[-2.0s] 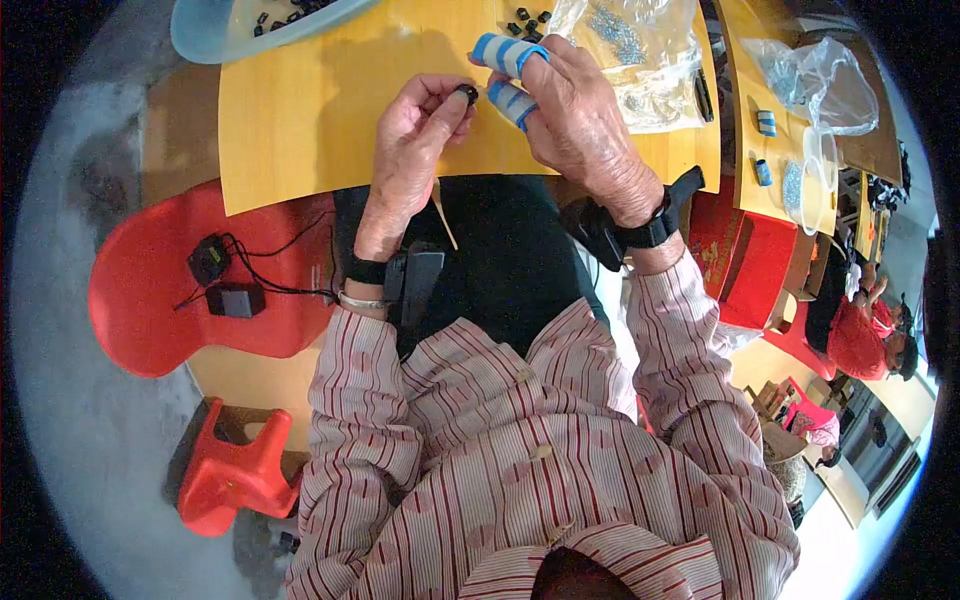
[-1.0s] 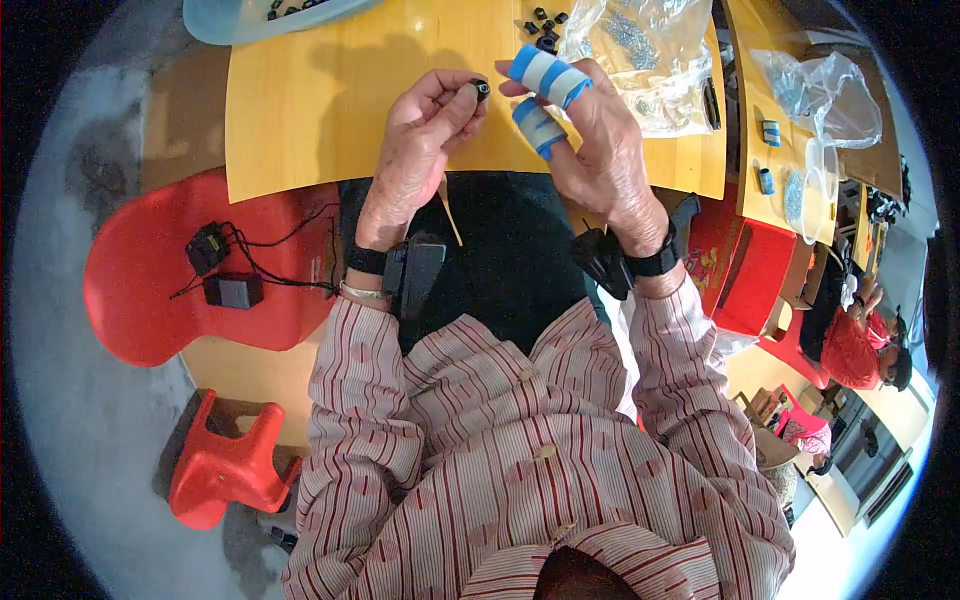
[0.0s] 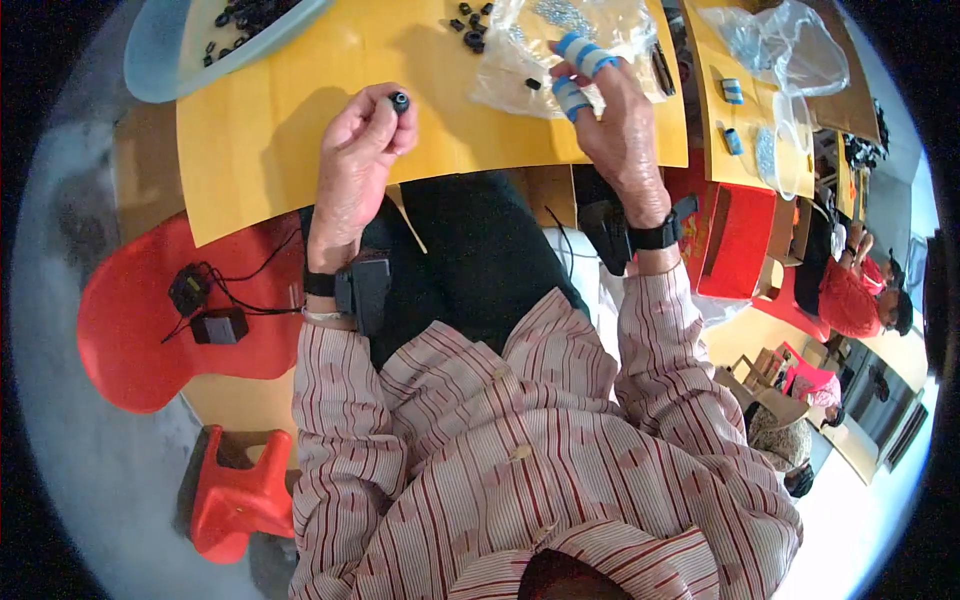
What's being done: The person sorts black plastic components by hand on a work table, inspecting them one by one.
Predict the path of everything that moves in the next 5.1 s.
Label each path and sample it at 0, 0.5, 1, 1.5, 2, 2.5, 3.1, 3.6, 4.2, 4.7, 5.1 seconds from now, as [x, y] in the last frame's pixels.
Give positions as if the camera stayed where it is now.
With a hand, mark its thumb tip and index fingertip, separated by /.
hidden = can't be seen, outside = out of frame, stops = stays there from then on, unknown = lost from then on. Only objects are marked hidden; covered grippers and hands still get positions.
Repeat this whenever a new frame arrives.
black plastic cord-lock housing: [399, 102] [401, 100] [402, 94] [393, 91] [392, 90] [398, 93] [410, 96] [416, 97] [420, 100] [434, 109] [435, 112]
black plastic cord-lock plunger: [533, 84] [531, 81] [433, 109] [419, 107] [405, 105] [417, 99] [422, 91] [424, 90] [427, 96] [439, 104] [441, 107]
left hand: [387, 101]/[408, 97] [388, 104]/[407, 95] [394, 93]/[404, 83] [391, 93]/[392, 81] [389, 95]/[386, 82] [387, 97]/[395, 86] [403, 99]/[410, 88] [408, 102]/[415, 90] [422, 109]/[419, 94] [438, 115]/[431, 103] [443, 116]/[437, 104]
right hand: [566, 85]/[559, 45] [542, 94]/[537, 57] [468, 128]/[460, 103] [432, 128]/[422, 99] [426, 120]/[417, 64] [433, 108]/[435, 53] [451, 94]/[438, 42] [449, 93]/[433, 44] [447, 98]/[432, 50] [462, 101]/[431, 62] [465, 97]/[432, 64]

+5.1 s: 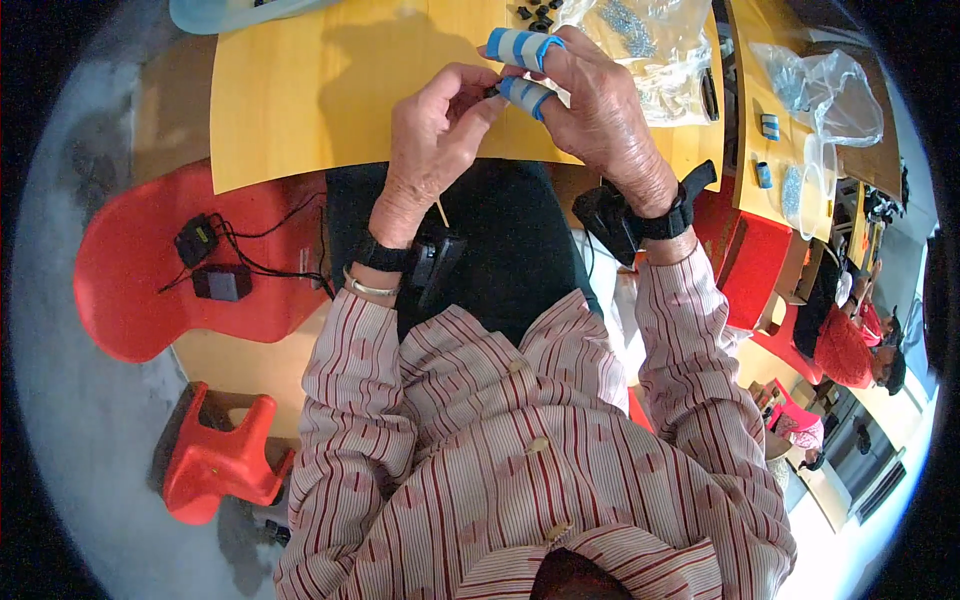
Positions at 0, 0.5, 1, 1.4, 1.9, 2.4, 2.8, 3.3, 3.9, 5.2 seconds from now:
black plastic cord-lock housing: [490, 93] [499, 99] [516, 118] [511, 120] [520, 118] [529, 130] [533, 128] [531, 137] [530, 144] [528, 174]
black plastic cord-lock plunger: [499, 88] [511, 92] [529, 114] [528, 115] [527, 111] [531, 109] [537, 113] [543, 120] [538, 134] hidden
left hand: [499, 98]/[493, 85] [503, 112]/[504, 99] [525, 137]/[518, 111] [523, 137]/[515, 115] [523, 129]/[523, 115] [522, 125]/[525, 111] [533, 133]/[534, 122] [520, 128]/[518, 149] [527, 133]/[519, 137] [534, 235]/[565, 125]
right hand: [522, 84]/[499, 44] [533, 98]/[520, 61] [547, 111]/[536, 69] [544, 112]/[526, 75] [550, 111]/[529, 75] [533, 149]/[549, 83] [539, 152]/[547, 100] [526, 161]/[547, 106] [520, 168]/[537, 109] [514, 209]/[536, 162]

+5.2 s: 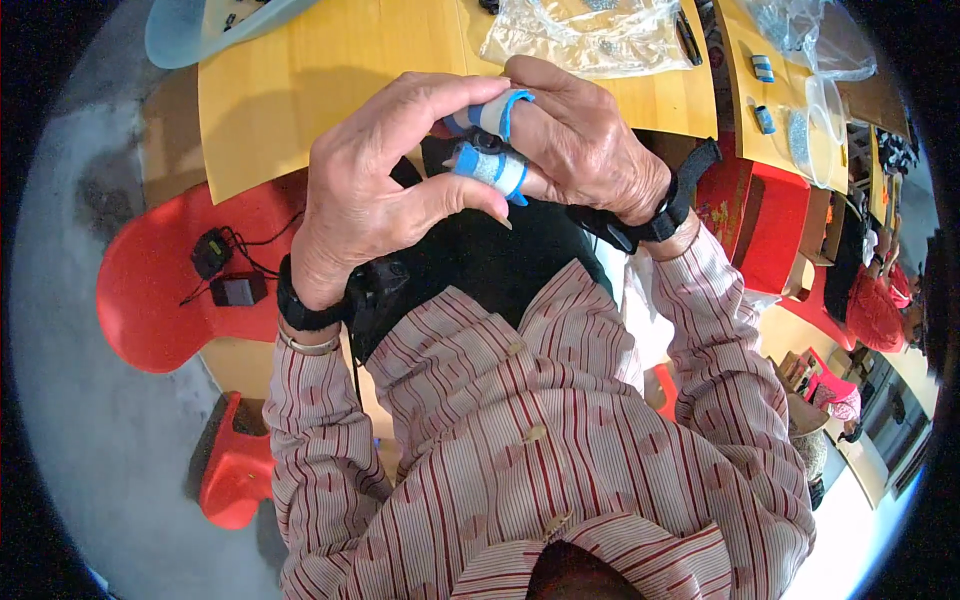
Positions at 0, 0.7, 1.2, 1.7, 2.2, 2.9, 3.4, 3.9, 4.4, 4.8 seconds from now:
black plastic cord-lock housing: [487, 142] [642, 137] hidden hidden hidden hidden hidden hidden hidden hidden
black plastic cord-lock housing: hidden [491, 7] [491, 7] [492, 7] [453, 27] [452, 48] [454, 48] [444, 46] [448, 50] [447, 55]
left hand: [499, 203]/[501, 82] [425, 105]/[434, 73] [433, 90]/[440, 70] [469, 22]/[482, 0] [449, 39]/[444, 22] [453, 59]/[437, 44] [456, 59]/[441, 44] [450, 58]/[434, 43] [452, 62]/[439, 47] [452, 67]/[438, 52]
right hand: [480, 180]/[493, 129] [621, 146]/[636, 115] [706, 199]/[721, 180] [695, 168]/[696, 135] [656, 121]/[655, 92] [626, 74]/[624, 46] [626, 72]/[624, 42] [623, 51]/[631, 14] [602, 37]/[605, 10] [600, 37]/[606, 11]

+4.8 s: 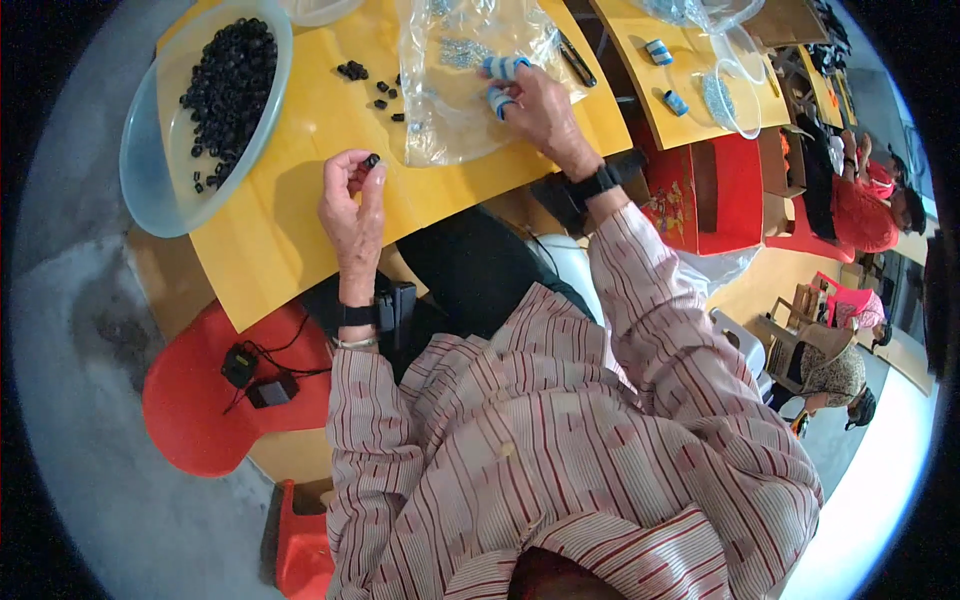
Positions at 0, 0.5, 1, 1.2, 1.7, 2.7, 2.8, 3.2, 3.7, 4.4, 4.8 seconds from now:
black plastic cord-lock housing: [370, 160] [375, 162] [370, 163] [373, 162] [363, 171] [407, 231] [411, 241] [436, 314] [450, 332] [440, 290] [422, 286]
small metal spring: hidden hidden [497, 83] [502, 83] [485, 114] [431, 245] [436, 251] [459, 301] [478, 339] [477, 321] [438, 296]
left hand: [380, 163]/[366, 153] [383, 167]/[369, 156] [379, 167]/[364, 157] [381, 167]/[366, 157] [371, 175]/[358, 163] [408, 240]/[391, 213] [416, 248]/[395, 220] [440, 329]/[417, 280] [416, 333]/[449, 306] [393, 283]/[439, 274] [415, 296]/[437, 268]
right hand: [492, 90]/[489, 62] [497, 89]/[491, 64] [506, 85]/[500, 59] [508, 90]/[502, 64] [495, 123]/[492, 86] [450, 242]/[430, 194] [453, 253]/[431, 208] [479, 308]/[457, 259] [500, 319]/[490, 319] [494, 305]/[477, 306] [473, 327]/[443, 325]

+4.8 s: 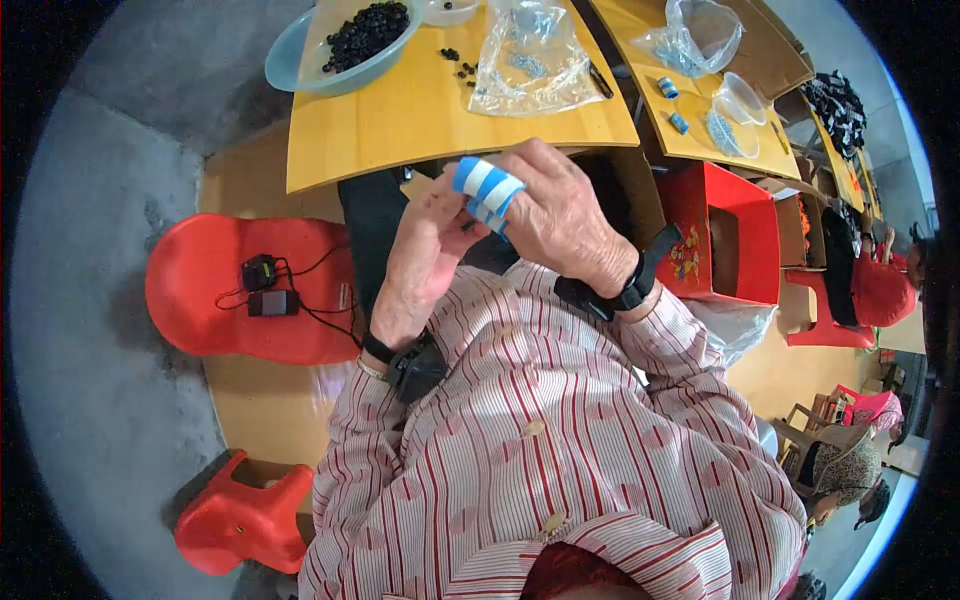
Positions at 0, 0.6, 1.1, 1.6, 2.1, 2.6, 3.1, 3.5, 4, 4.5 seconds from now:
black plastic cord-lock housing: [458, 186] [441, 209] [444, 230] [434, 234] [430, 224] [422, 212] [422, 165] [424, 162] [462, 171] [497, 193]
small metal spring: [470, 187] [443, 206] [445, 227] [436, 231] [430, 221] [422, 209] [422, 162] [424, 159] [462, 168] [499, 189]
black plastic cord-lock plunger: hidden hidden hidden hidden hidden hidden [443, 174] [448, 183] [486, 195] [532, 174]
left hand: [452, 179]/[474, 173] [438, 215]/[445, 206] [444, 235]/[448, 227] [437, 240]/[439, 230] [430, 232]/[433, 223] [423, 217]/[425, 210] [422, 172]/[422, 159] [427, 170]/[426, 155] [465, 178]/[461, 159] [505, 210]/[493, 184]
right hand: [492, 212]/[470, 171] [497, 151]/[482, 114] [504, 97]/[492, 82] [498, 83]/[492, 70] [491, 100]/[485, 84] [480, 107]/[476, 91] [468, 180]/[443, 129] [480, 188]/[465, 125] [499, 205]/[488, 145] [551, 174]/[536, 96]

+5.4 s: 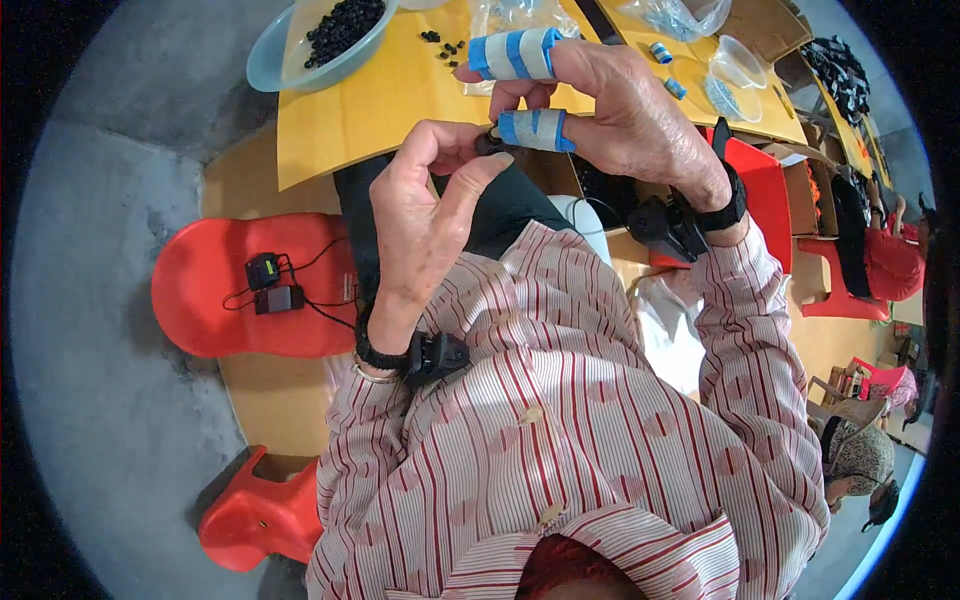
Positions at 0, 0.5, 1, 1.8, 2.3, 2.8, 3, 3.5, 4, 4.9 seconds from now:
black plastic cord-lock housing: [487, 144] [477, 140] [477, 144] [494, 150] [496, 154] [500, 167] [501, 169] [508, 168] stops
black plastic cord-lock plunger: [497, 135] [486, 134] [483, 135] [497, 138] [503, 139] [505, 155] hidden hidden hidden hidden
left hand: [498, 158]/[477, 145] [490, 157]/[477, 142] [481, 153]/[475, 137] [480, 150]/[488, 136] [476, 144]/[492, 134] [493, 161]/[500, 156] [492, 162]/[499, 159] [500, 161]/[507, 161] [504, 168]/[510, 166] [489, 177]/[480, 150]
right hand: [520, 122]/[474, 69] [503, 137]/[462, 79] [492, 136]/[461, 89] [519, 150]/[508, 120] [499, 177]/[492, 109] [503, 182]/[496, 130] [506, 181]/[499, 132] [516, 179]/[510, 136] [521, 181]/[514, 141] [508, 194]/[517, 148]

